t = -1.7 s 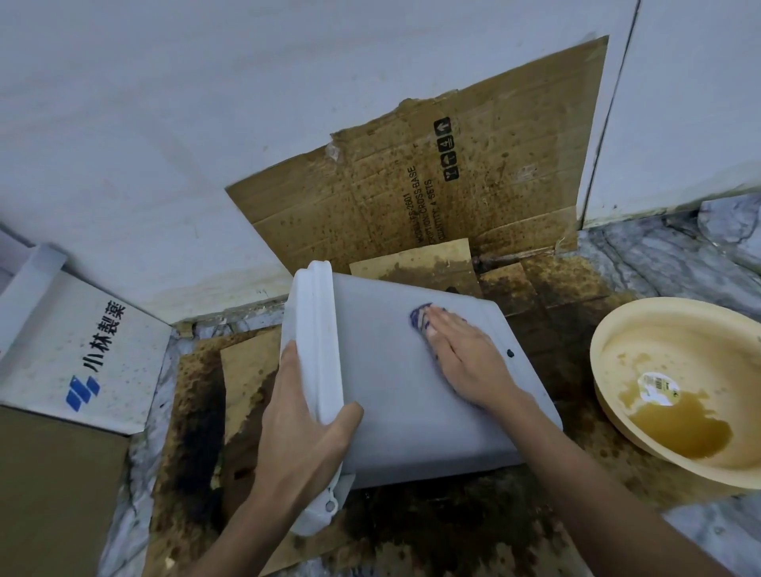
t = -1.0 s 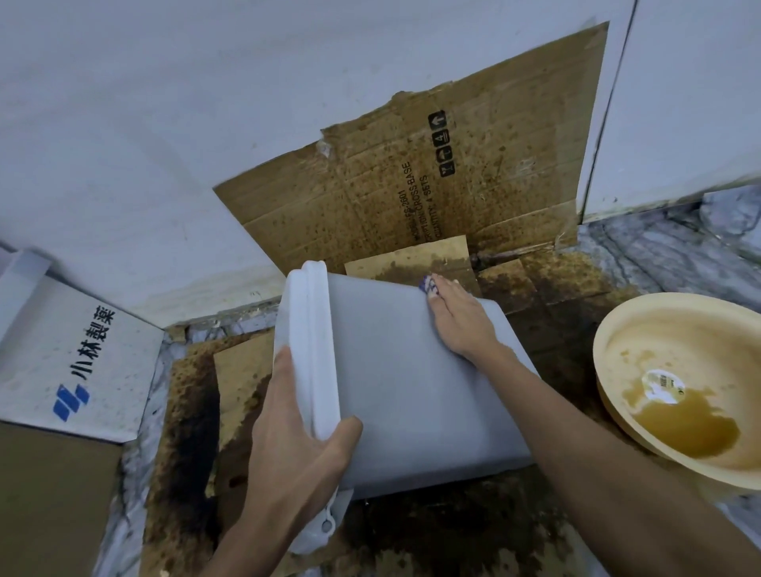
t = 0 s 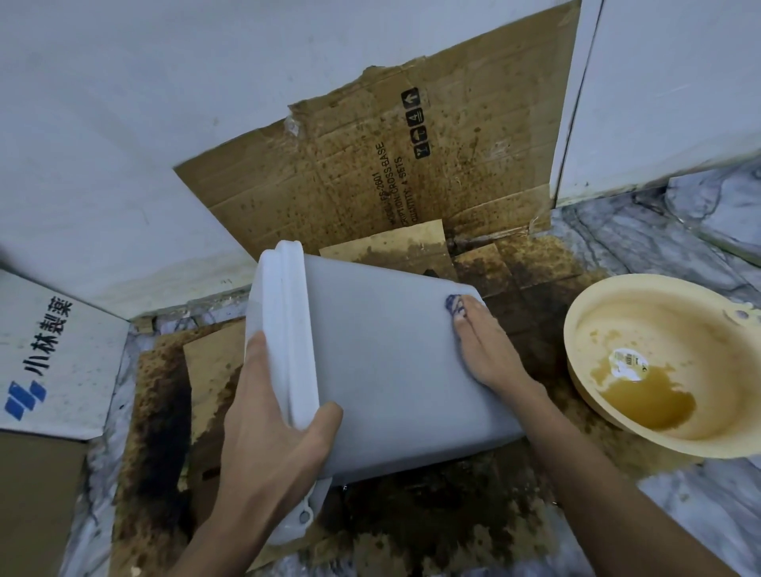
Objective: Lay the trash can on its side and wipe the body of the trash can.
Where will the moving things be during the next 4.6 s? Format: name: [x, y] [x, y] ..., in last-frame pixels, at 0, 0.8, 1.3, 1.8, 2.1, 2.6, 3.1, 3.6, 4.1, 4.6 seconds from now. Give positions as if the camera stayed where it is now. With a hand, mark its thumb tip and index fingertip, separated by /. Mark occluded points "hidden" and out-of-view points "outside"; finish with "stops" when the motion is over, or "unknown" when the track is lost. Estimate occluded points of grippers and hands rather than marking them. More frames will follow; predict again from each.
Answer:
gray pedal trash can with white lid: [380, 369] [376, 377] [379, 376] [383, 377] [388, 369] [391, 403] [382, 407] [379, 349] [364, 355] [367, 347]
blue and white checked rag: [457, 307] [412, 347] [488, 334] [486, 298] [524, 294] [514, 324] [503, 326] [451, 259] [425, 266] [345, 318]
left hand: [338, 401]/[270, 324] [326, 398]/[259, 332] [336, 341]/[273, 325] [309, 377]/[283, 314] [310, 437]/[247, 331] [305, 340]/[252, 279] [279, 289]/[257, 281] [270, 258]/[255, 229] [262, 316]/[218, 271] [267, 317]/[228, 268]
right hand: [460, 315]/[462, 297] [419, 365]/[414, 329] [492, 325]/[487, 322] [488, 283]/[487, 274] [531, 284]/[535, 261] [523, 313]/[523, 290] [514, 315]/[510, 289] [456, 266]/[449, 245] [435, 259]/[432, 254] [353, 320]/[337, 280]

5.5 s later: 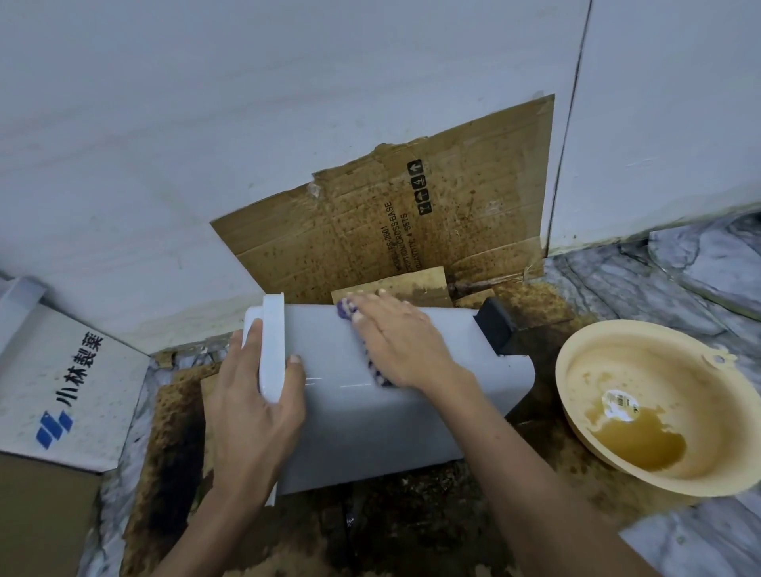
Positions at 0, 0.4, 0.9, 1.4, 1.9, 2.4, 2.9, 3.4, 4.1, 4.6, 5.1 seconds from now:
gray pedal trash can with white lid: [375, 390] [375, 392] [372, 394] [379, 384] [389, 362] [432, 350] [406, 368] [419, 388] [402, 380] [374, 330] [378, 342]
blue and white checked rag: [360, 331] [424, 338] [431, 338] [457, 364] [462, 326] [476, 263] [447, 335] [426, 308] [439, 310] [441, 320] [458, 361]
left hand: [292, 359]/[257, 322] [291, 364]/[255, 325] [287, 359]/[255, 325] [298, 349]/[268, 308] [309, 312]/[289, 277] [411, 296]/[416, 246] [364, 315]/[333, 254] [377, 319]/[347, 261] [370, 314]/[341, 273] [383, 345]/[351, 294] [401, 370]/[321, 295]
right hand: [360, 312]/[348, 293] [429, 322]/[416, 306] [431, 326]/[423, 304] [464, 354]/[459, 334] [470, 334]/[466, 318] [488, 270]/[475, 253] [461, 290]/[441, 306] [429, 232]/[407, 242] [397, 274]/[416, 246] [409, 313]/[430, 273] [464, 340]/[455, 314]

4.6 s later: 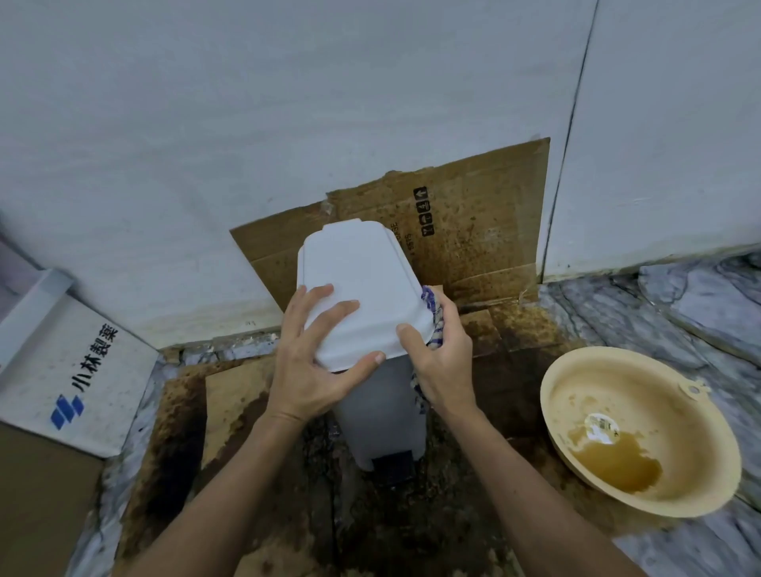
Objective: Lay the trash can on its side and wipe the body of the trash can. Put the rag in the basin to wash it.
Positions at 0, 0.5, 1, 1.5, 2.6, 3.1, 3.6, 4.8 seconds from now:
gray pedal trash can with white lid: [371, 339] [376, 346] [380, 350] [378, 353] [373, 361] [367, 357] stops
blue and white checked rag: [430, 333] [444, 371] [446, 387] [440, 394] [378, 361] [418, 380] [436, 376] [624, 490]
left hand: [377, 352]/[353, 305] [392, 374]/[327, 304] [387, 393]/[325, 316] [378, 396]/[317, 318] [353, 379]/[313, 324] [416, 375]/[416, 325] [424, 377]/[426, 339] [609, 492]/[600, 466]
right hand: [402, 325]/[424, 291] [450, 352]/[444, 329] [446, 369]/[447, 344] [439, 379]/[443, 349] [362, 376]/[378, 333] [394, 418]/[424, 329] [434, 398]/[433, 339] [633, 513]/[622, 474]

